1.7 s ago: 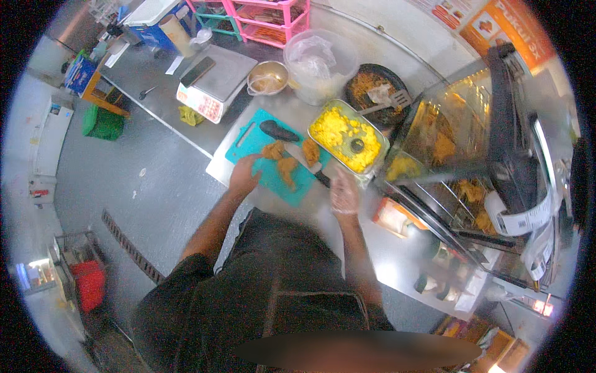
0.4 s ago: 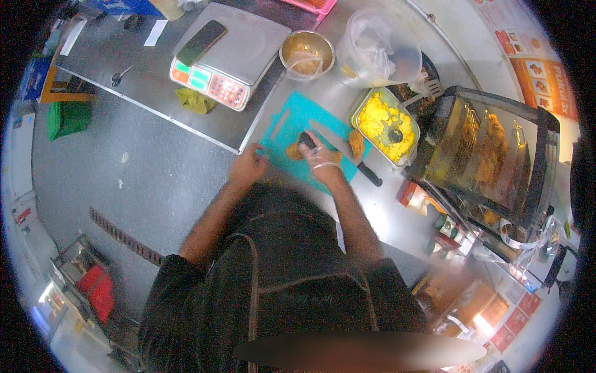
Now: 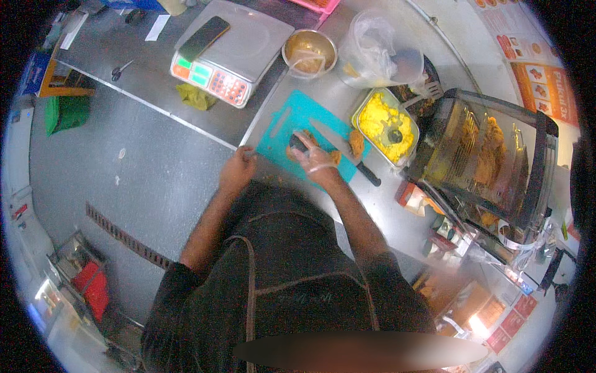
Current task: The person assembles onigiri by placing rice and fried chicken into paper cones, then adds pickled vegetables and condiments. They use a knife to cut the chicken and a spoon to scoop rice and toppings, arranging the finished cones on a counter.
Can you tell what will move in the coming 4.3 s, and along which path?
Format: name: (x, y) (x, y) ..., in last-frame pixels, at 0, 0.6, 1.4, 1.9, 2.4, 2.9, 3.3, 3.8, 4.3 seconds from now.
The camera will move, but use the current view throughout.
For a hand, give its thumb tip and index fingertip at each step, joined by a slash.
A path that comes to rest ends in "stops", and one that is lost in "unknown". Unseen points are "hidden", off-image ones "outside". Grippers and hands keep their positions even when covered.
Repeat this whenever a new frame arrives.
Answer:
black stone pestle: (299, 144) (324, 128) (329, 129) stops
fried chicken piece: (295, 152) (295, 152) (300, 145) (302, 146) (448, 230) (439, 226) (440, 223) (446, 228) (452, 233)
left hand: (255, 159)/(248, 149) (257, 159)/(252, 151) (254, 165)/(250, 157) (261, 165)/(260, 157) (398, 217)/(400, 207) (430, 229)/(438, 223) (422, 223)/(424, 221) (425, 232)/(436, 222) (420, 234)/(427, 228)
right hand: (298, 149)/(300, 134) (321, 129)/(327, 116) (279, 157)/(285, 137) (288, 149)/(288, 141) (450, 229)/(447, 225) (446, 221)/(445, 219) (440, 221)/(442, 216) (438, 222)/(438, 218) (441, 236)/(443, 236)

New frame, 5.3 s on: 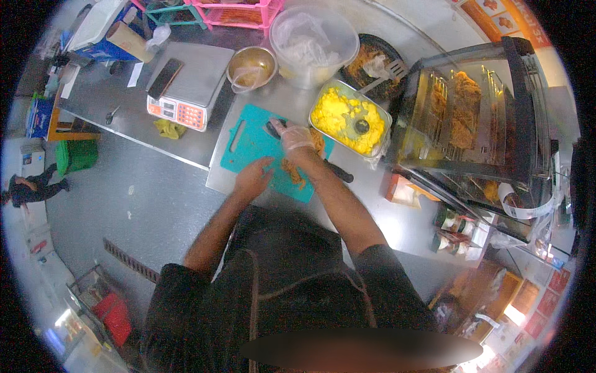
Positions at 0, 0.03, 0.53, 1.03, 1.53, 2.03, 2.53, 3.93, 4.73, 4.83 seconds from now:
black stone pestle: (276, 129) (276, 128) (297, 152) (284, 169) (292, 169) (346, 158) (337, 167) (291, 131) (299, 142) (299, 142)
long fried chicken piece: (293, 173) (293, 173) (293, 173) (293, 173) (293, 173) (293, 173) (293, 173) (293, 173) (283, 165) (292, 164)
rounded fried chicken piece: (318, 142) (318, 142) (318, 142) (318, 142) (318, 142) (314, 141) (291, 150) (259, 158) stops
left hand: (272, 172)/(271, 161) (276, 170)/(274, 159) (272, 171)/(269, 162) (256, 170)/(252, 160) (266, 174)/(263, 166) (303, 157)/(310, 145) (285, 158)/(290, 145) (252, 168)/(247, 155) (237, 161)/(235, 150) (237, 157)/(235, 147)
right hand: (285, 139)/(279, 121) (283, 139)/(277, 121) (290, 165)/(300, 138) (282, 180)/(289, 158) (291, 180)/(299, 165) (342, 163)/(358, 152) (331, 174)/(350, 162) (292, 147)/(297, 125) (269, 167)/(274, 157) (276, 167)/(283, 159)

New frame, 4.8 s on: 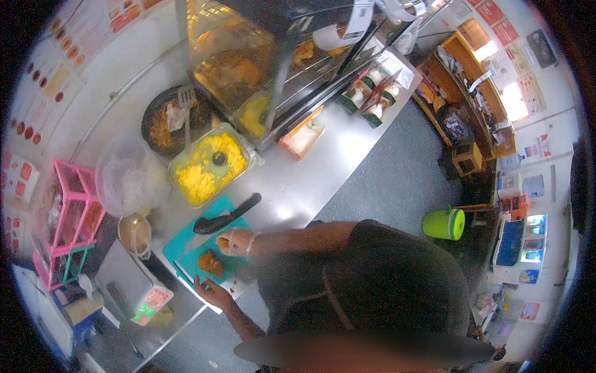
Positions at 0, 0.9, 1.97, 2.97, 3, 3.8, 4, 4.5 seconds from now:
long fried chicken piece: (223, 242) (400, 77) (395, 80) hidden hidden (395, 84) stops
rounded fried chicken piece: (210, 264) (210, 264) (210, 264) (209, 265) (207, 266) (231, 226) (290, 177) (401, 127)
left hand: (205, 279)/(196, 276) (328, 167)/(320, 152) (339, 163)/(333, 153) (234, 258)/(219, 268) (224, 263)/(208, 275) (226, 224)/(216, 217) (293, 179)/(285, 170) (394, 126)/(392, 120)
right hand: (225, 253)/(222, 242) (391, 77)/(386, 80) (387, 90)/(385, 85) (386, 118)/(387, 115) (379, 125)/(380, 120) (269, 202)/(259, 192) (287, 172)/(268, 173) (393, 120)/(379, 117)

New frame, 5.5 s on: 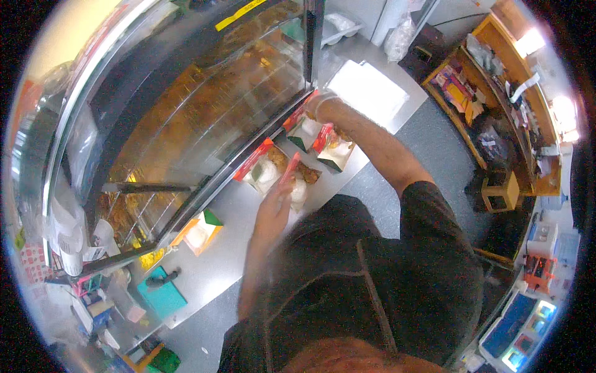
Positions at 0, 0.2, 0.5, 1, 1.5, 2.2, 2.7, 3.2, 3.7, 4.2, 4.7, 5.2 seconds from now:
rounded fried chicken piece: (310, 110) (307, 112) (311, 111) (314, 116) (318, 121) (315, 120) (315, 120) (315, 120) (315, 120) (315, 120) hidden hidden
left hand: (289, 196)/(289, 188) (316, 168)/(314, 159) (331, 151)/(327, 145) (323, 149)/(320, 147) (323, 147)/(321, 146) (383, 196)/(382, 169) (394, 213)/(397, 191) (302, 198)/(290, 189) (297, 192)/(288, 184) (315, 166)/(306, 161) (288, 205)/(277, 209) (288, 203)/(276, 196)
right hand: (321, 117)/(314, 112) (312, 118)/(308, 112) (309, 121)/(304, 113) (310, 121)/(308, 120) (318, 126)/(314, 120) (349, 93)/(345, 88) (353, 108)/(351, 104) (351, 141)/(349, 132) (354, 138)/(352, 131) (310, 160)/(303, 156) (300, 129)/(295, 125) (311, 134)/(305, 128)

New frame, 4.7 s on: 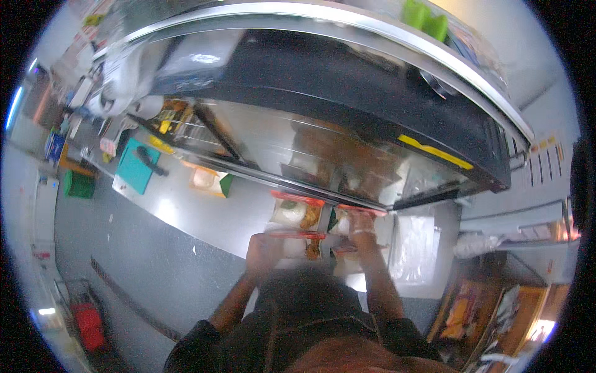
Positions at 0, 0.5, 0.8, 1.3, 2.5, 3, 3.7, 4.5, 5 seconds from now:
left hand: (277, 247)/(269, 239) (280, 243)/(280, 229) (280, 237)/(277, 223) (243, 260)/(238, 251) (181, 293)/(178, 287) (146, 270)/(146, 266) (129, 241)/(130, 238) (134, 236)/(137, 234) (134, 230)/(138, 231)
right hand: (350, 214)/(351, 208) (351, 226)/(353, 217) (341, 232)/(346, 228) (309, 237)/(314, 235) (176, 142)/(179, 134) (180, 139)/(183, 137) (180, 135)/(182, 135) (187, 136)/(187, 132) (195, 135)/(197, 132)

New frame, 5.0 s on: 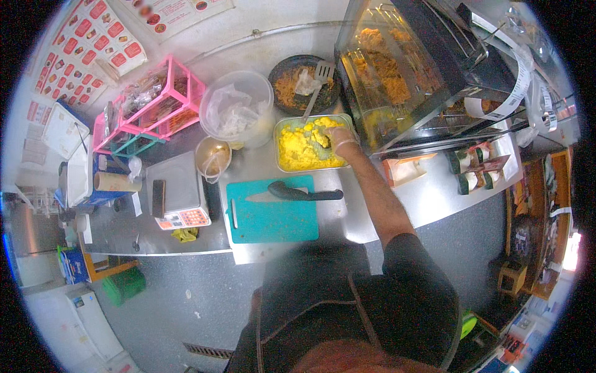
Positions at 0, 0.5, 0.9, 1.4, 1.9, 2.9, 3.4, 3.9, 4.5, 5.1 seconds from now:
small dark portion cup: (327, 140) (329, 142) (328, 144) (326, 146) (325, 148) (358, 177) (471, 192) (460, 180) (465, 190) (305, 205)
portion of yellow scrambled egg: hidden hidden hidden (325, 145) (324, 147) (359, 176) (472, 191) (459, 179) (461, 179) hidden
left hand: (265, 289)/(266, 286) (266, 291)/(266, 288) (264, 291)/(264, 287) (262, 290)/(263, 287) (257, 285)/(258, 281) (265, 243)/(264, 240) (444, 207)/(447, 193) (445, 192)/(450, 177) (436, 206)/(439, 191) (318, 215)/(301, 195)
right hand: (330, 136)/(325, 132) (329, 139)/(333, 139) (320, 132)/(318, 132) (328, 143)/(329, 144) (328, 150)/(332, 148) (350, 190)/(354, 170) (468, 193)/(473, 186) (461, 184)/(459, 180) (460, 192)/(465, 184) (315, 182)/(312, 166)

